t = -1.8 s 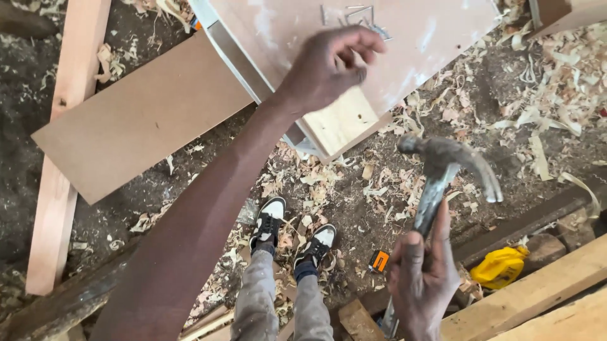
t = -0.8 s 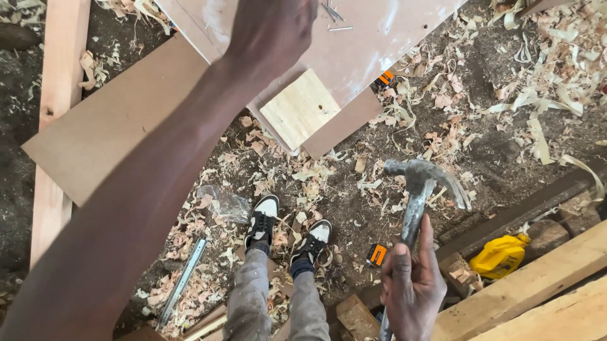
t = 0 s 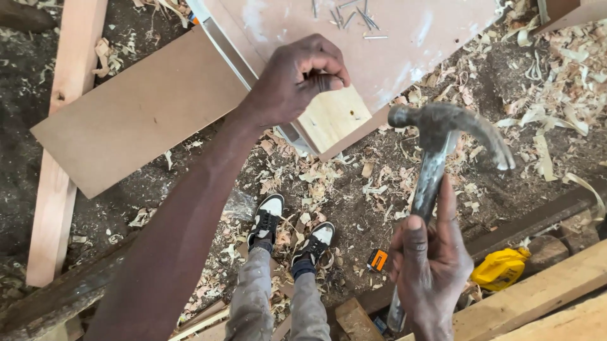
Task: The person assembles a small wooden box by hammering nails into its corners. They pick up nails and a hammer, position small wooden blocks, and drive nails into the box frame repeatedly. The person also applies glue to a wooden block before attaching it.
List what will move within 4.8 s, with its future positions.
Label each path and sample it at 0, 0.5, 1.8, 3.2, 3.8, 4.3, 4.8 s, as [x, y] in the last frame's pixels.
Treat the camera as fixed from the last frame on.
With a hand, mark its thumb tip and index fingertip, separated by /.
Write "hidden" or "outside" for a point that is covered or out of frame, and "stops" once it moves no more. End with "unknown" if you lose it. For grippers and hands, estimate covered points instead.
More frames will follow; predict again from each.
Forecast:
metal claw hammer: [432, 170] [398, 133] [423, 155] [384, 151] [371, 148] [398, 182] [403, 202]
small steel nail: hidden hidden hidden [318, 97] [319, 98] [334, 141] [329, 140]
left hand: [343, 82]/[343, 81] [339, 84]/[344, 87] [322, 49]/[330, 14] [318, 95]/[318, 99] [322, 99]/[321, 100] [330, 136]/[336, 132] [319, 129]/[329, 139]
right hand: [414, 225]/[448, 182] [391, 193]/[423, 147] [409, 202]/[442, 163] [371, 215]/[416, 165] [367, 216]/[401, 165] [388, 235]/[428, 192] [392, 250]/[431, 209]

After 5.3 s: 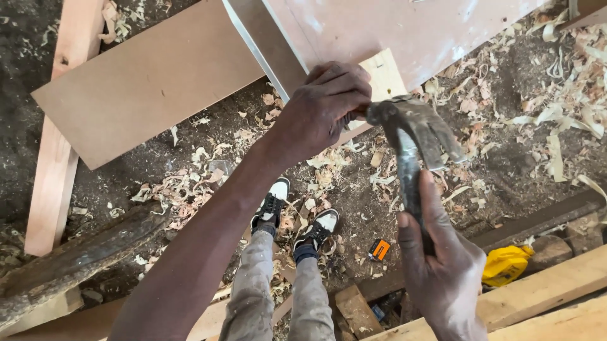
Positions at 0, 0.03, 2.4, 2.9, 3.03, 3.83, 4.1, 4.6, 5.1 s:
metal claw hammer: [410, 170] [410, 170] outside outside outside stops
small pale wooden block: [377, 83] [377, 83] [418, 224] hidden hidden hidden hidden hidden hidden
left hand: [361, 114]/[371, 103] [360, 116]/[372, 102] [436, 239]/[448, 237] unknown
right hand: [405, 226]/[435, 187] [405, 226]/[433, 186] outside outside unknown

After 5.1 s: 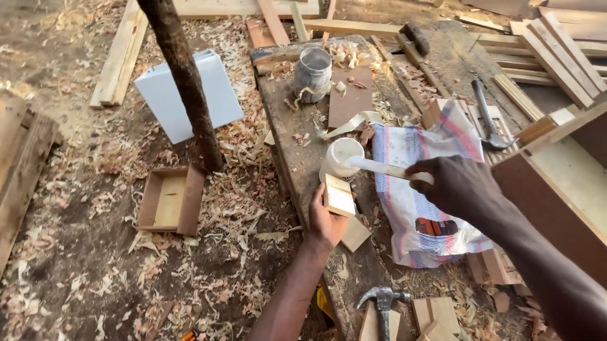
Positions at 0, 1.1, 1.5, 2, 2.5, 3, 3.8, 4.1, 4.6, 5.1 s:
small pale wooden block: [339, 195] [297, 200] [262, 217] [252, 231] [243, 229] [281, 230] [307, 218] [309, 211] [301, 208] [287, 216]
flat wooden glue stick: [387, 170] [365, 170] [350, 205] [280, 226] [352, 162] [360, 167] [372, 174] [398, 177] [336, 216] [317, 220]
left hand: [323, 185]/[336, 177] [276, 194]/[294, 182] [239, 213]/[253, 189] [224, 228]/[245, 211] [213, 224]/[235, 198] [260, 227]/[277, 210] [291, 207]/[306, 200] [295, 200]/[309, 194] [281, 197]/[297, 189] [273, 208]/[288, 200]
right hand: [413, 185]/[410, 175] [381, 199]/[381, 182] [368, 247]/[370, 220] [314, 256]/[313, 239] [393, 192]/[386, 181] [366, 135]/[364, 142] [393, 190]/[397, 182] [415, 199]/[420, 193] [357, 234]/[359, 222] [336, 245]/[338, 241]

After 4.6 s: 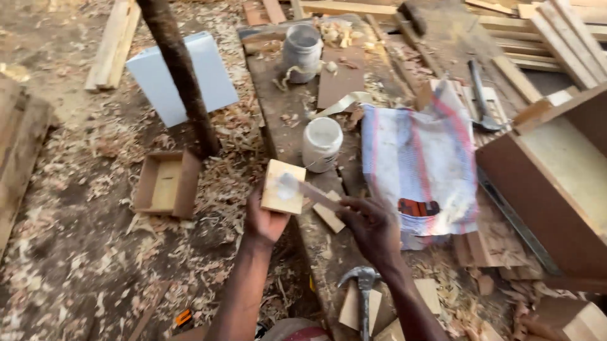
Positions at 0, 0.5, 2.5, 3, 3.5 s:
metal claw hammer: [365, 305] [365, 305] [365, 305] [381, 296] [395, 288]
small pale wooden block: [284, 188] [269, 195] [169, 290] hidden hidden
flat wooden glue stick: [313, 193] [295, 198] [353, 144] [349, 139] hidden
left hand: [262, 176]/[280, 168] [254, 187]/[270, 179] [146, 281]/[168, 268] unknown
right hand: [336, 212]/[339, 201] [315, 223]/[317, 220] [376, 150]/[367, 144] [333, 270]/[324, 254] [390, 303]/[394, 282]

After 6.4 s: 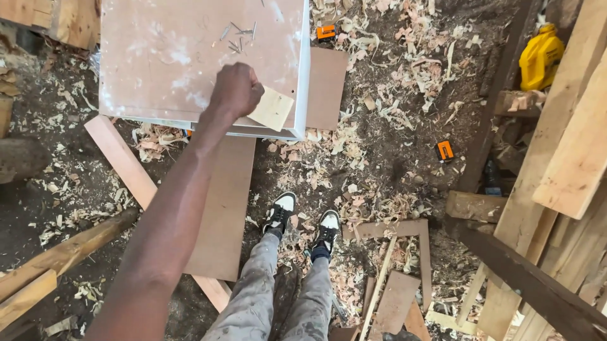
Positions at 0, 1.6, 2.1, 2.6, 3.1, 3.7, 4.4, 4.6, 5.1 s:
metal claw hammer: hidden hidden hidden hidden [326, 161] [293, 144] [297, 143] [305, 137] [304, 133]
left hand: [251, 88]/[253, 97] [281, 123]/[280, 69] [270, 129]/[277, 79] [272, 131]/[276, 78] stops

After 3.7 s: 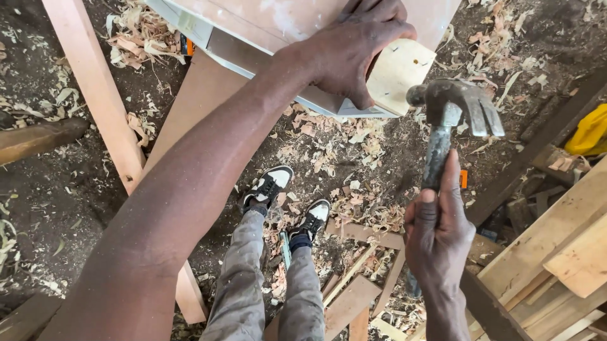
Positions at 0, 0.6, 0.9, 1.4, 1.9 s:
metal claw hammer: [437, 156] [436, 155] [466, 157] [464, 149] [435, 145]
right hand: [432, 197]/[466, 159] [433, 200]/[461, 166] [454, 202]/[490, 167] [453, 189]/[487, 154] [427, 186]/[455, 153]

